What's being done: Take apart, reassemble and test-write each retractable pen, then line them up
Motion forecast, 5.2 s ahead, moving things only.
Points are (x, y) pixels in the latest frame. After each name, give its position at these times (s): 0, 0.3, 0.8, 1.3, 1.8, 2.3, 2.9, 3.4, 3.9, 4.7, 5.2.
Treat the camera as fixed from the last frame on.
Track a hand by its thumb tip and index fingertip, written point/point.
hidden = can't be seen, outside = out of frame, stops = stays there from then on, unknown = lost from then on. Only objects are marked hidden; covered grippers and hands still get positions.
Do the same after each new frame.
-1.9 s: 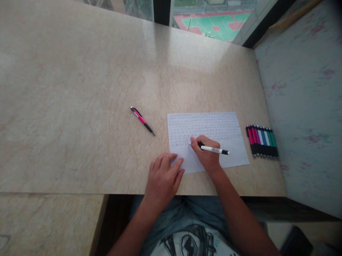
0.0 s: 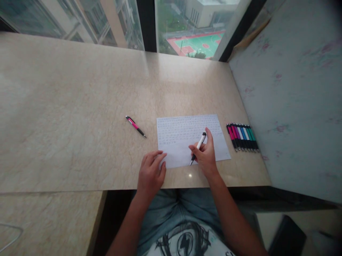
white retractable pen: (199, 146) (199, 152) (201, 155) (230, 139) (225, 141) (230, 136) (232, 138) stops
pink pen barrel: (133, 123) (133, 123) (133, 123) (133, 123) (133, 123) (133, 123) (133, 123) (138, 119) (156, 156) (164, 171) (162, 174)
left hand: (163, 163)/(166, 155) (171, 167)/(176, 164) (178, 167)/(184, 162) (177, 166)/(182, 162) (173, 164)/(176, 160) (173, 165)/(176, 160) (162, 161)/(165, 155) (142, 124)/(132, 118) (162, 160)/(161, 154) (176, 173)/(171, 170) (174, 172)/(169, 171)
right hand: (189, 145)/(205, 130) (188, 149)/(199, 134) (196, 148)/(194, 146) (227, 143)/(223, 140) (225, 146)/(225, 148) (230, 139)/(231, 140) (220, 142)/(221, 145) (197, 158)/(197, 162) (191, 165)/(182, 169) (190, 172)/(190, 180) (187, 168)/(187, 176)

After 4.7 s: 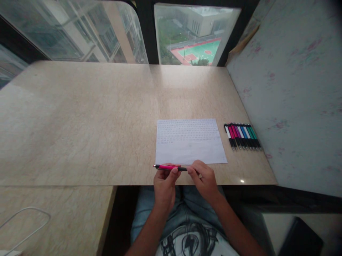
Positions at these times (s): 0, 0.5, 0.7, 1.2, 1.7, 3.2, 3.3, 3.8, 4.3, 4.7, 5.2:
pink pen barrel: (166, 167) (164, 170) (161, 169) (161, 170) (155, 166) (161, 161) (159, 160) (158, 161) (164, 162) (166, 161) (168, 161)
silver pen tip cone: hidden hidden hidden hidden (182, 163) (184, 143) stops
black rubber pen grip: hidden hidden hidden hidden hidden (180, 161) (183, 159) (187, 142) stops
black pen front tube: hidden hidden hidden hidden hidden hidden (175, 160) (175, 160) (180, 162) (184, 162) (186, 161)
left hand: (176, 169)/(173, 167) (174, 168)/(170, 168) (172, 167)/(168, 167) (174, 171)/(173, 167) (167, 165)/(165, 164) (169, 162)/(168, 160) (167, 161)/(166, 159) (167, 161)/(166, 159) (172, 163)/(170, 159) (172, 161)/(171, 160) (173, 162)/(172, 161)
right hand: (190, 169)/(190, 177) (187, 164)/(188, 173) (186, 167)/(184, 163) (185, 163)/(186, 174) (184, 164)/(184, 163) (186, 164)/(180, 163) (190, 162)/(184, 160) (187, 145)/(187, 141) (182, 161)/(182, 172) (183, 167)/(182, 161) (185, 164)/(185, 162)

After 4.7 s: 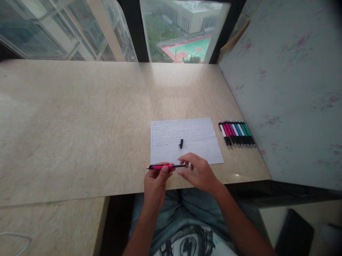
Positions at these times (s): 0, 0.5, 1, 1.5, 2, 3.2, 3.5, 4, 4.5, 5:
pink pen barrel: (161, 167) (163, 167) (162, 167) (163, 166) (161, 163) (160, 162) (162, 164) (163, 164) (155, 163) (155, 163)
black pen front tube: (180, 166) (182, 165) (180, 165) (181, 163) (186, 161) (184, 141) stops
thin ink refill: hidden hidden hidden hidden (175, 161) (178, 159) (181, 161) (180, 167) (175, 161) (174, 161)
left hand: (167, 166)/(166, 165) (169, 167)/(168, 166) (169, 167)/(167, 165) (169, 166)/(167, 163) (165, 162)/(164, 160) (164, 162)/(164, 161) (168, 164)/(166, 161) (171, 165)/(167, 163) (164, 163)/(160, 161) (160, 163)/(158, 162)
right hand: (179, 171)/(178, 164) (181, 168)/(181, 165) (183, 162)/(185, 173) (183, 164)/(182, 166) (190, 163)/(189, 163) (196, 150)/(191, 147) (195, 152)/(190, 153) (184, 170)/(183, 172) (194, 152)/(191, 150) (190, 140)/(188, 139)

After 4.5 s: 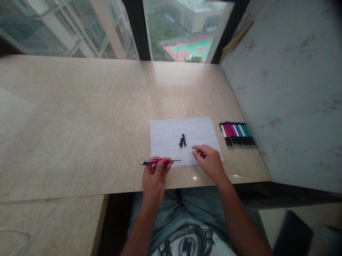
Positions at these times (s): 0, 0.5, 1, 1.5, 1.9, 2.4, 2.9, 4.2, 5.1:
pink pen barrel: (156, 162) (155, 162) (160, 163) (159, 163) (161, 162) (171, 161) (167, 161) (170, 160) (195, 140)
thin ink refill: (175, 161) (175, 161) (179, 166) (193, 142) (188, 140) stops
left hand: (164, 162)/(160, 160) (160, 162)/(158, 161) (167, 163)/(165, 161) (166, 162)/(164, 161) (170, 162)/(169, 161) (180, 163)/(177, 161) (175, 161)/(172, 160) (180, 165)/(175, 158) (183, 173)/(187, 175)
right hand: (195, 152)/(191, 150) (190, 140)/(188, 139) (182, 168)/(178, 167) (199, 149)/(196, 147) (185, 153)/(180, 155) (182, 162)/(179, 161) (180, 163)/(178, 163) (180, 169)/(178, 169) (190, 166)/(194, 176)

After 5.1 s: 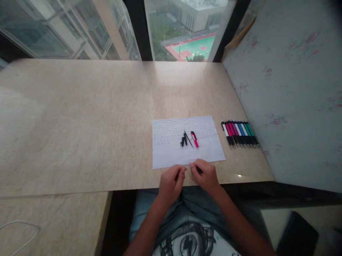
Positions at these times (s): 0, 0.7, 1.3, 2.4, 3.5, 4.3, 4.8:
pink pen barrel: (195, 139) (196, 140) (164, 158) (163, 158) (158, 156) stops
thin ink refill: (189, 139) (189, 139) (189, 139) (189, 139) (186, 151) (178, 160) (176, 158)
left hand: (183, 172)/(188, 174) (181, 169)/(183, 169) (166, 158)/(166, 158) (164, 160)/(164, 158) (158, 157)/(159, 156) (165, 159)/(165, 158) (162, 158)/(161, 157)
right hand: (191, 166)/(195, 176) (198, 145)/(199, 146) (193, 150)/(190, 149) (175, 162)/(174, 162) (194, 157)/(193, 155) (188, 163)/(183, 165) (195, 144)/(191, 141)

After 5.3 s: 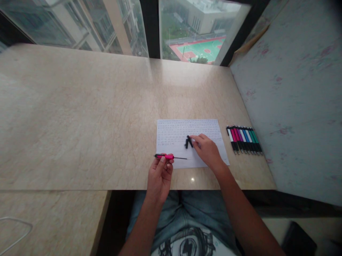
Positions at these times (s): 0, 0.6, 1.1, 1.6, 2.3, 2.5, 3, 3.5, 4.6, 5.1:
pink pen barrel: (165, 156) (164, 156) (168, 157) (165, 156) (164, 155) (169, 157) (172, 158) (174, 160) (173, 159) (168, 159)
black pen front tube: (190, 142) (190, 142) (190, 142) (190, 142) (198, 156) (192, 157) (189, 159) (191, 161) (188, 161) (184, 159)
left hand: (165, 157)/(165, 155) (166, 157)/(164, 156) (170, 159)/(168, 157) (167, 157)/(166, 156) (165, 158)/(163, 156) (171, 159)/(169, 156) (175, 160)/(173, 158) (176, 161)/(174, 158) (176, 161)/(174, 158) (172, 160)/(169, 157)
right hand: (195, 143)/(190, 138) (199, 156)/(201, 156) (191, 159)/(191, 159) (193, 147)/(194, 145) (207, 160)/(205, 159) (201, 160)/(198, 159) (196, 160)/(194, 162) (196, 157)/(197, 168) (192, 158)/(196, 171) (191, 155)/(189, 161)

